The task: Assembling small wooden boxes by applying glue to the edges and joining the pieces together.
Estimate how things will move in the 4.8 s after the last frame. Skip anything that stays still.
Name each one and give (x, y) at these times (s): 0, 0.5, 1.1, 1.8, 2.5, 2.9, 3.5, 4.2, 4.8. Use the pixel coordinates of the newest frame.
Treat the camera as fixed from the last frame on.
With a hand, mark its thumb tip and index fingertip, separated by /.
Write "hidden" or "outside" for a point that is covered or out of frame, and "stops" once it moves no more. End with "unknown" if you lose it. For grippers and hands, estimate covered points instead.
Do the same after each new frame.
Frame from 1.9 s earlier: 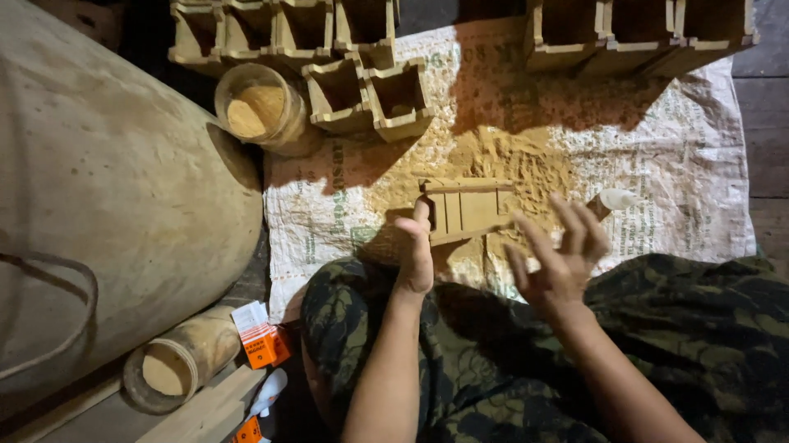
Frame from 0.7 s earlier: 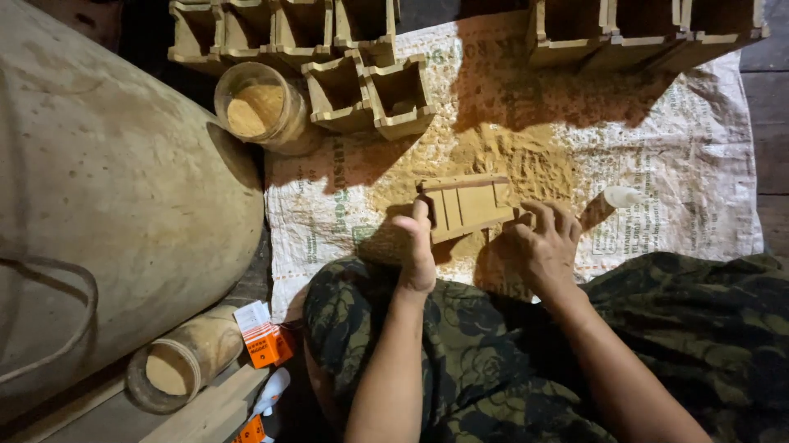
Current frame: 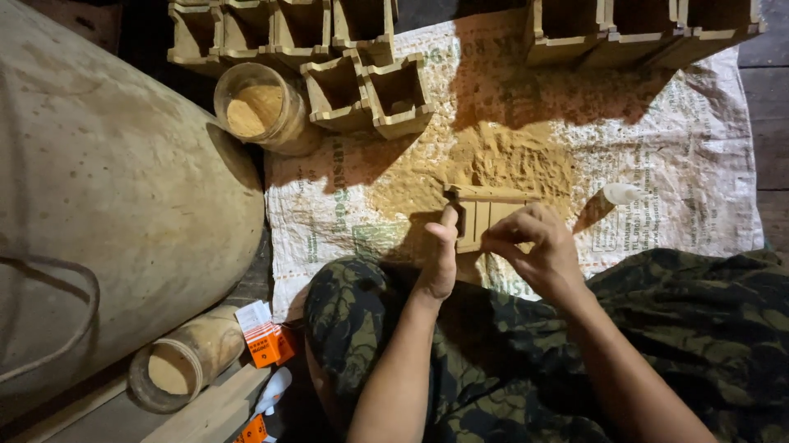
right hand: (483, 245)/(493, 236) (481, 245)/(505, 231) (494, 239)/(497, 214) (468, 241)/(488, 195) (468, 252)/(496, 192) (568, 205)/(580, 191) (537, 227)/(550, 205) (474, 269)/(475, 251) (466, 272)/(473, 231)

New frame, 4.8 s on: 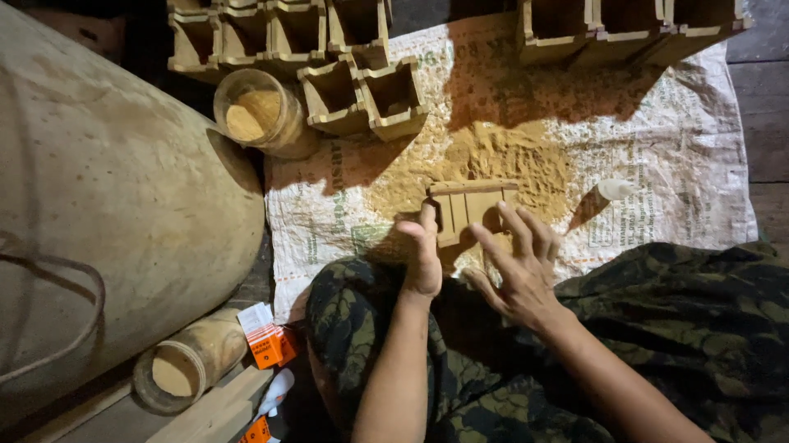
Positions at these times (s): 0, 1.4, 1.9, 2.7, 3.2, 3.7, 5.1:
small white glue bottle: (614, 190) (614, 190) (614, 190) (530, 247) (478, 264) (472, 269) (466, 269)
left hand: (401, 240)/(428, 204) (419, 226)/(464, 200) (401, 228)/(449, 190) (398, 230)/(436, 208) (394, 226)/(426, 195) (391, 229)/(427, 196) (396, 230)/(426, 202)
right hand: (464, 269)/(471, 228) (458, 242)/(492, 180) (601, 210)/(639, 211) (516, 251)/(536, 234) (491, 266)/(490, 258) (487, 273)/(483, 261) (482, 278)/(475, 265)

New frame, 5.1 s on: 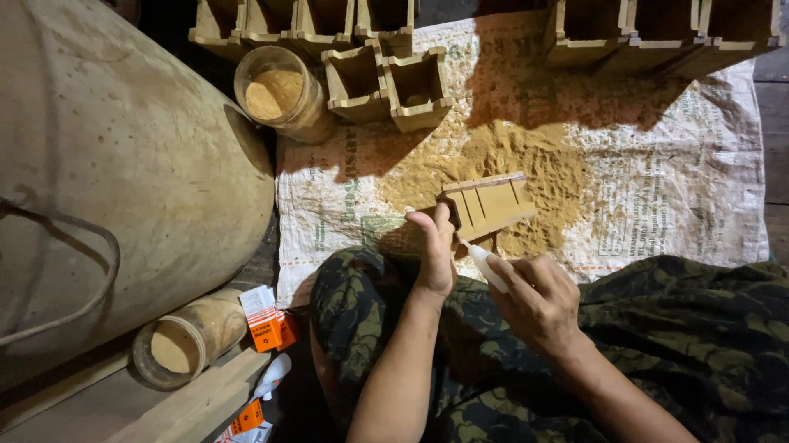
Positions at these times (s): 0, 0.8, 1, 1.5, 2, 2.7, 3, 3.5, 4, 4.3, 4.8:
small white glue bottle: (487, 265) (490, 266) (495, 265) (503, 264) (512, 262) (526, 255) (531, 255) (541, 254) (547, 251) (552, 250) (565, 247)
left hand: (408, 222)/(439, 197) (410, 226)/(443, 198) (410, 224)/(443, 195) (411, 219)/(447, 188) (414, 220)/(446, 189) (414, 223)/(444, 194) (413, 224)/(444, 193) (412, 229)/(442, 201) (410, 224)/(444, 192) (412, 228)/(443, 198) (421, 232)/(446, 199)
right hand: (496, 276)/(491, 262) (501, 276)/(494, 265) (506, 277)/(500, 264) (510, 273)/(508, 263) (516, 271)/(516, 262) (528, 263)/(530, 253) (535, 259)/(534, 253) (539, 254)/(543, 251) (545, 250)/(549, 249) (548, 246)/(553, 246) (564, 244)/(566, 243)

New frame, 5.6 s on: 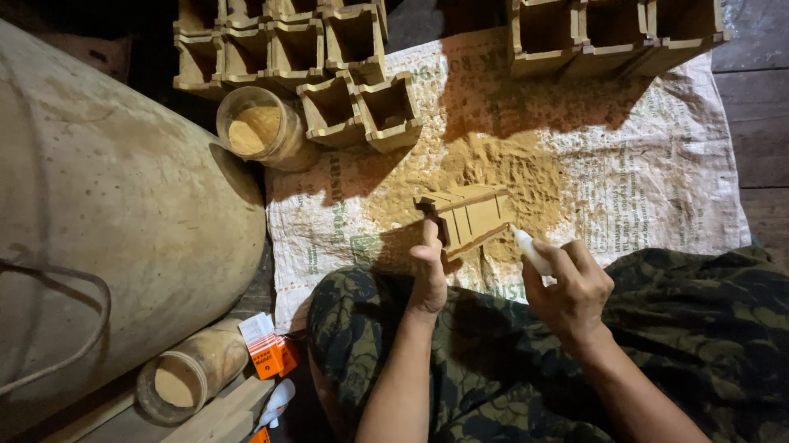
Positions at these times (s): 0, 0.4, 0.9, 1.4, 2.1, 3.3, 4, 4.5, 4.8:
small grooved wooden box: (467, 219) (449, 217) (431, 205) (453, 211) (462, 221) (482, 235) (480, 237) (475, 238) (473, 240)
small white glue bottle: (533, 252) (561, 234) (602, 199) (606, 203) stops
left hand: (415, 253)/(429, 222) (415, 234)/(407, 203) (438, 221)/(419, 234) (424, 251)/(425, 248) (454, 249)/(466, 243) (470, 264)/(467, 194) (476, 271)/(458, 194) (471, 276)/(456, 198) (471, 277)/(456, 202)
right hand: (532, 252)/(536, 249) (551, 238)/(568, 228) (588, 204)/(605, 195) (609, 224)/(609, 194) (529, 242)/(516, 211) (514, 219)/(515, 211) (505, 220)/(509, 207) stops

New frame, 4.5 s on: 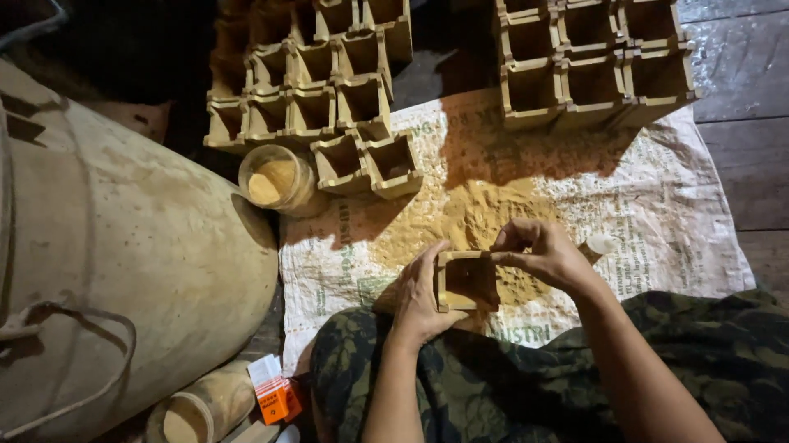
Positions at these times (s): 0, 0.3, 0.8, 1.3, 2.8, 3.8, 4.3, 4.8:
small grooved wooden box: (467, 281) (465, 282) (461, 281) (452, 279) (460, 282) (462, 280) (461, 283) (448, 280)
left hand: (465, 318)/(448, 243) (466, 318)/(448, 246) (457, 321)/(440, 252) stops
right hand: (490, 264)/(495, 252) (493, 266)/(496, 252) (483, 265)/(486, 250) (484, 261)/(483, 242) (519, 244)/(520, 249) (510, 275)/(504, 264) (502, 249)/(503, 253) (438, 264)/(430, 267)

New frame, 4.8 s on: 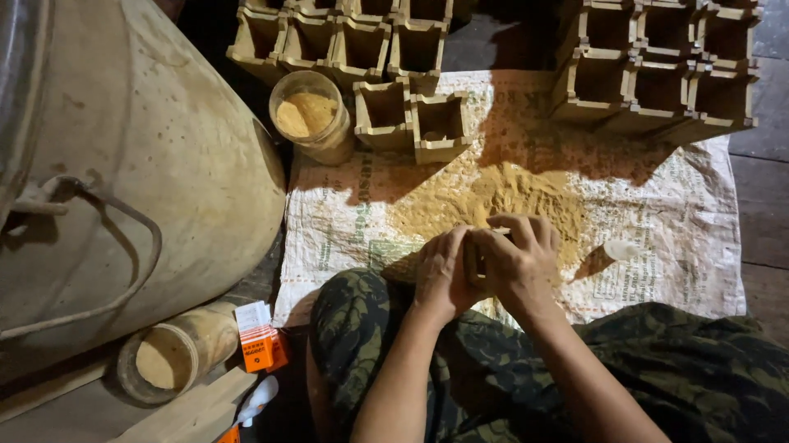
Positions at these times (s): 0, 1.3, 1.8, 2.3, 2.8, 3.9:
right hand: (481, 237)/(472, 238) (484, 256)/(462, 238) (491, 247)/(468, 239) (497, 246)/(478, 243) (536, 260)/(541, 248) (516, 284)/(521, 272)

